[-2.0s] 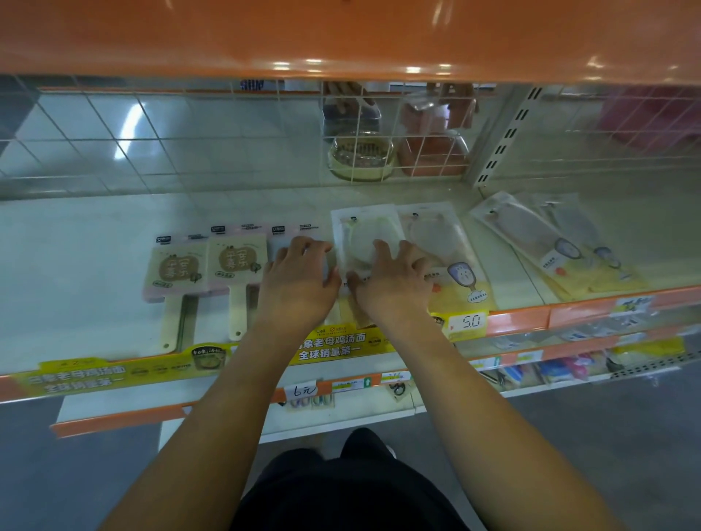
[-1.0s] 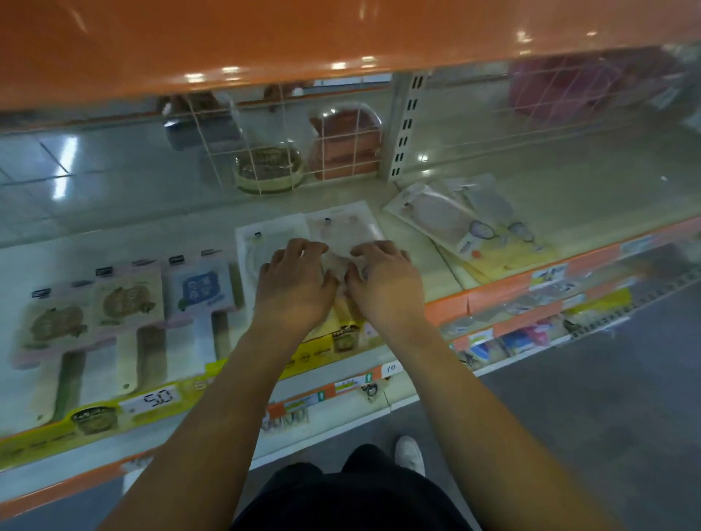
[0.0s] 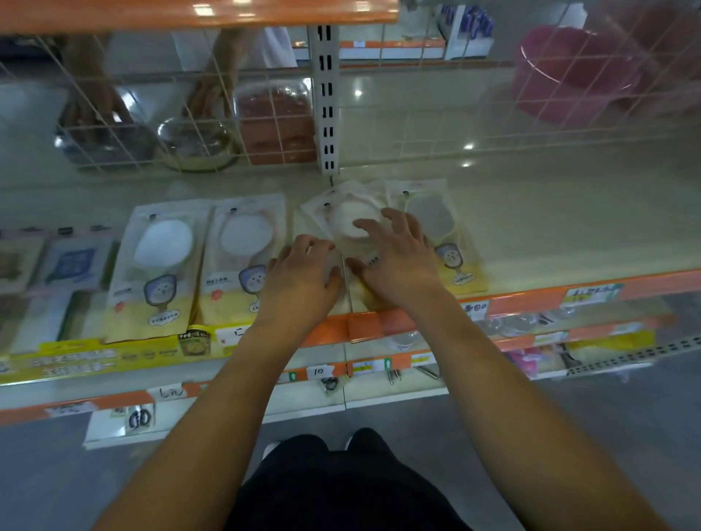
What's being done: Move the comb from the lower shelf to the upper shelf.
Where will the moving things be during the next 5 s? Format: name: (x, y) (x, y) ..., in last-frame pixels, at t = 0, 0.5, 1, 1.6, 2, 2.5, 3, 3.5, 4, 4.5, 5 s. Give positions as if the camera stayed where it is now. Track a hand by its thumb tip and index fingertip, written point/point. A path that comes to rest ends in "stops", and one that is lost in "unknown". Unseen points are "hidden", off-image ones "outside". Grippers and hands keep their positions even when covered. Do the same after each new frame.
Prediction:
pink hand mirror in yellow-bottomed packet: (367, 241) (363, 240) (366, 243) (305, 238) (245, 243) (232, 256) (242, 262) stops
left hand: (335, 271)/(328, 251) (330, 267)/(321, 246) (311, 272)/(301, 250) (236, 288)/(226, 266) (156, 279)/(153, 254) (132, 286)/(133, 262) (138, 282)/(137, 258) (153, 269)/(155, 244) (221, 279)/(228, 254) (293, 272)/(299, 245) (393, 265)/(387, 241)
right hand: (349, 261)/(358, 220) (352, 262)/(347, 230) (344, 257)/(352, 236) (276, 238)/(279, 221) (212, 246)/(222, 231) (197, 259)/(214, 242) (198, 267)/(229, 248) (192, 257)/(227, 229) (245, 278)/(270, 256) (315, 273)/(338, 252) (414, 253)/(435, 225)

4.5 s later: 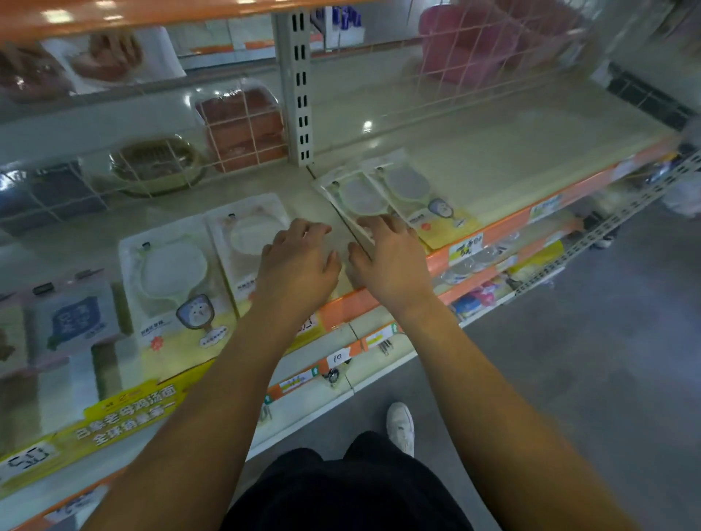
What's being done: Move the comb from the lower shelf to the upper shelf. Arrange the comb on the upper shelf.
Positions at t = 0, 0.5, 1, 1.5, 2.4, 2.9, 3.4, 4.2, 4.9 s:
green hand mirror in yellow-bottomed packet: (422, 199) (420, 195) (415, 198) (408, 201) (357, 202) (268, 235) (255, 247) (264, 257) (270, 255)
left hand: (332, 250)/(325, 226) (408, 222)/(394, 204) (401, 214)/(385, 201) (399, 205)/(382, 194) (332, 233)/(313, 217) (225, 268)/(214, 250) (201, 290)/(191, 272) (202, 289)/(194, 270) (343, 238)/(329, 215)
right hand: (352, 244)/(359, 224) (418, 209)/(423, 183) (402, 212)/(406, 196) (412, 207)/(407, 191) (350, 201)/(348, 189) (258, 235)/(262, 217) (236, 251)/(249, 237) (229, 271)/(251, 247) (354, 225)/(364, 194)

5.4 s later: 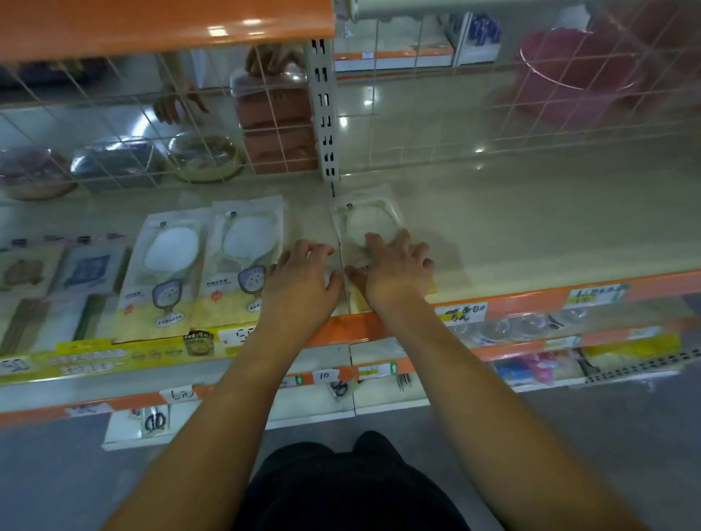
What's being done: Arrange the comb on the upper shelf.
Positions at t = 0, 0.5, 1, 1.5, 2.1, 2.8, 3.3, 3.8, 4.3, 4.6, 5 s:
green hand mirror in yellow-bottomed packet: (243, 263) (243, 263) (243, 263) (243, 263) (243, 263) (243, 263) (235, 258) (248, 257) (245, 257) (241, 260) (229, 261)
green hand mirror in yellow-bottomed packet: (378, 243) (362, 248) (342, 243) (225, 245) (166, 259) (160, 272) (150, 273) (166, 269) (162, 269) (163, 270) (144, 271)
left hand: (335, 273)/(329, 252) (320, 274)/(312, 255) (293, 280)/(286, 259) (168, 294)/(166, 272) (100, 295)/(107, 271) (87, 293)/(107, 276) (124, 287)/(131, 263) (172, 287)/(161, 261) (174, 287)/(161, 264) (167, 289)/(162, 262) (164, 323)/(172, 297)
right hand: (350, 264)/(370, 239) (347, 266)/(355, 247) (340, 257)/(338, 238) (217, 261)/(223, 243) (146, 274)/(158, 252) (128, 296)/(154, 270) (188, 280)/(196, 252) (220, 275)/(237, 252) (211, 272)/(232, 250) (202, 277)/(230, 243) (180, 317)/(208, 280)

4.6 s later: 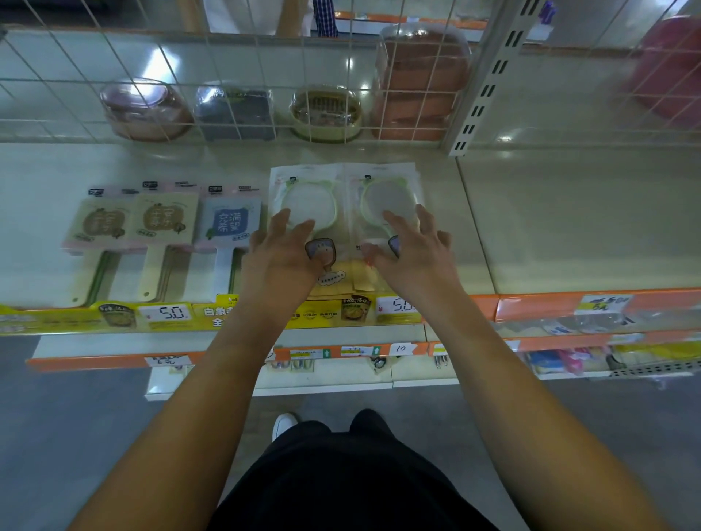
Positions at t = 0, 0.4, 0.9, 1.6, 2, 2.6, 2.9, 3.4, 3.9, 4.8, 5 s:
left hand: (324, 250)/(311, 221) (341, 285)/(330, 259) (321, 285)/(325, 270) (325, 281)/(319, 259) (325, 253)/(322, 230) (335, 238)/(337, 216) (338, 238)/(337, 214) (242, 247)/(247, 226) (87, 248)/(95, 212) (137, 237)/(138, 223) (141, 238)/(138, 222)
right hand: (366, 241)/(384, 209) (354, 280)/(366, 245) (373, 289)/(373, 257) (377, 267)/(378, 242) (369, 237)/(376, 210) (362, 228)/(357, 198) (356, 229)/(360, 194) (274, 227)/(274, 194) (169, 234)/(172, 211) (179, 249)/(186, 227) (177, 246)/(195, 221)

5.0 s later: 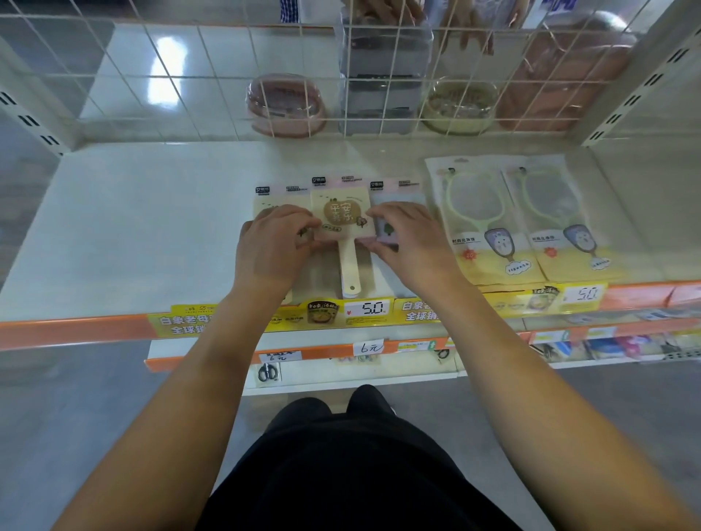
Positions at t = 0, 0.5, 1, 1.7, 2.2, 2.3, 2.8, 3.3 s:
left hand: (331, 235)/(317, 220) (326, 235)/(317, 225) (323, 237)/(317, 228) (318, 240)/(315, 219) stops
right hand: (362, 243)/(371, 217) (397, 246)/(382, 222) (390, 240)/(381, 218) (394, 240)/(378, 213) (398, 190)/(385, 173) (397, 193)/(384, 175) (390, 248)/(384, 218) (394, 240)/(385, 215)

